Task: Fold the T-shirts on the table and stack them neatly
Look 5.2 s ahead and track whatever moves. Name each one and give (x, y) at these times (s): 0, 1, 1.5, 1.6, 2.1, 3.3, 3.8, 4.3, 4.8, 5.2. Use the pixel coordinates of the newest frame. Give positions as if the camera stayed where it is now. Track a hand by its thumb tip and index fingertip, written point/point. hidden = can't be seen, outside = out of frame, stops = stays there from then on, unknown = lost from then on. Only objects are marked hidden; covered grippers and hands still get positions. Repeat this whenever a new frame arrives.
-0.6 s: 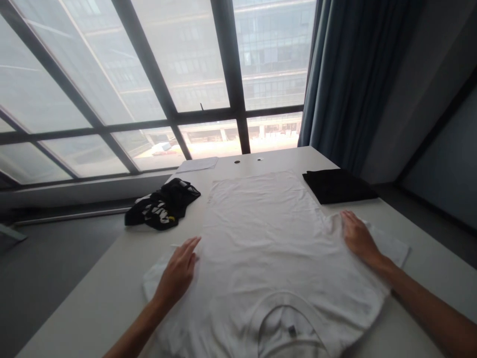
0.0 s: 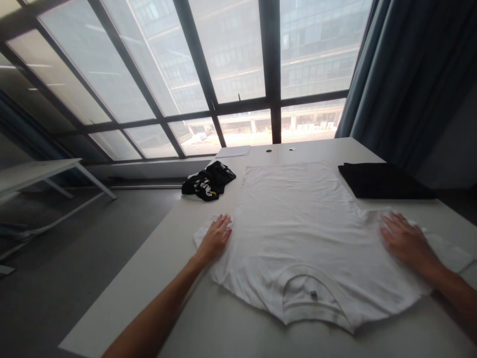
left hand: (229, 231)/(230, 218) (274, 342)/(293, 311) (258, 239)/(262, 224) (255, 243)/(259, 227) (272, 192)/(279, 190) (267, 166)/(273, 165) (256, 169)/(263, 166) (234, 178)/(240, 174) (238, 192)/(244, 187) (295, 244)/(298, 229)
right hand: (381, 229)/(377, 218) (338, 300)/(322, 269) (341, 242)/(337, 226) (344, 247)/(340, 230) (310, 186)/(302, 186) (299, 161)/(291, 162) (307, 163)/(297, 163) (335, 171)/(327, 169) (344, 182)/(337, 179) (294, 234)/(289, 219)

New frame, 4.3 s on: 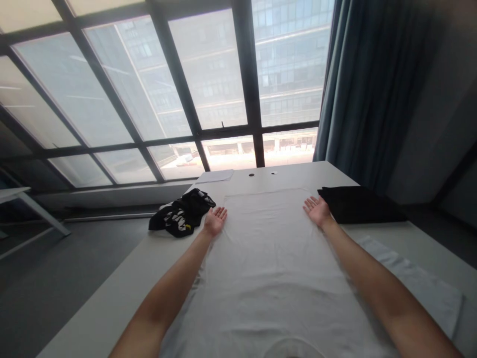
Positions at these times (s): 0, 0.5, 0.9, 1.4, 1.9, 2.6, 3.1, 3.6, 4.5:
left hand: (213, 209)/(220, 204) (217, 226)/(224, 219) (280, 293)/(283, 271) (246, 265)/(252, 256) (250, 296)/(255, 276) (259, 321)/(267, 291) (259, 321)/(267, 291) (259, 321)/(267, 292) (265, 323)/(272, 294)
right hand: (317, 197)/(309, 195) (326, 209)/(319, 206) (279, 277)/(273, 257) (310, 256)/(301, 252) (312, 286)/(302, 270) (310, 299)/(300, 275) (311, 300)/(301, 275) (310, 300)/(301, 276) (310, 303)/(298, 283)

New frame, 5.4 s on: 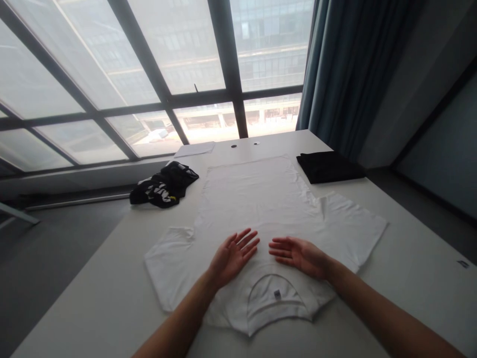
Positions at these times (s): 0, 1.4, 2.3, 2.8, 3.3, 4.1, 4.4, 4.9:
left hand: (239, 235)/(250, 228) (234, 238)/(244, 227) (227, 235)/(234, 224) (221, 234)/(228, 222) stops
right hand: (288, 235)/(277, 236) (324, 212)/(309, 208) (327, 210)/(313, 207) (331, 224)/(316, 221) (333, 254)/(314, 248) (381, 269)/(345, 247) (370, 270)/(338, 250) (329, 246)/(310, 237)

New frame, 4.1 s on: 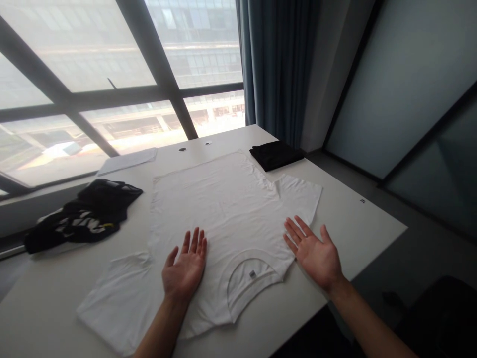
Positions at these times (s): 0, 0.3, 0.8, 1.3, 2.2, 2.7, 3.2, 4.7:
left hand: (182, 247)/(188, 231) (182, 247)/(188, 231) (183, 247)/(189, 232) (184, 246)/(190, 232) (186, 246)/(191, 232) (186, 246)/(191, 232) (187, 246)/(192, 231) (124, 265)/(133, 249)
right hand: (320, 224)/(297, 216) (315, 227)/(292, 220) (286, 220)/(271, 219) (278, 213)/(266, 210) (264, 218)/(250, 220) (284, 210)/(274, 207) (282, 206)/(273, 202) (245, 214)/(238, 212)

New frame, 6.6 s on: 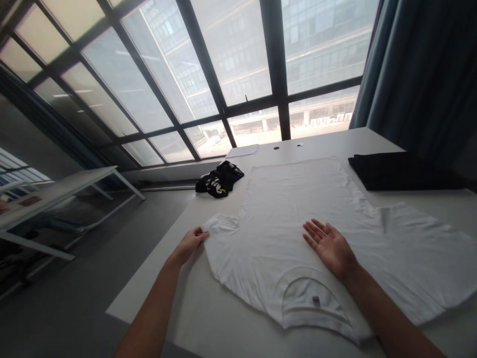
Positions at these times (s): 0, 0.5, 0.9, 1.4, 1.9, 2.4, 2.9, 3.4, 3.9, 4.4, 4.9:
white T-shirt: (297, 222) (297, 222) (297, 215) (297, 215) (297, 215) (297, 215) (297, 215) (297, 215) (297, 215) (289, 205) (289, 205)
left hand: (212, 235)/(209, 230) (203, 237)/(201, 230) (224, 244)/(221, 233) (227, 231)/(222, 221) (236, 229)/(233, 218) (248, 223)/(243, 210) (280, 216)/(293, 212) (272, 218)/(282, 212) stops
right hand: (324, 226)/(316, 219) (325, 225)/(316, 220) (324, 225)/(316, 220) (324, 225)/(316, 220) (324, 225)/(315, 221) (323, 223)/(315, 219) (324, 221)/(314, 216) (324, 220)/(314, 216) (363, 210)/(359, 204) (475, 233)/outside outside

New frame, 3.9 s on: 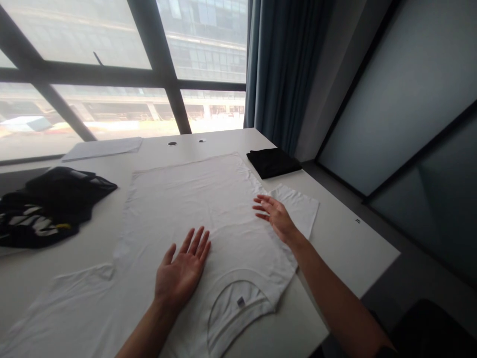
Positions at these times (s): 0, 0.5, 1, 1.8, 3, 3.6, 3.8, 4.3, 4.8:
left hand: (179, 244)/(192, 229) (175, 243)/(190, 229) (173, 244)/(190, 230) (214, 220)/(229, 213) (259, 210)/(260, 195) (251, 214)/(243, 195) (248, 212)/(241, 192) (266, 257)/(276, 249) (260, 248)/(269, 250)
right hand: (262, 203)/(259, 198) (309, 197)/(311, 194) (309, 201)/(313, 199) (309, 193)/(313, 193) (283, 206)/(276, 205) (272, 203)/(265, 195) stops

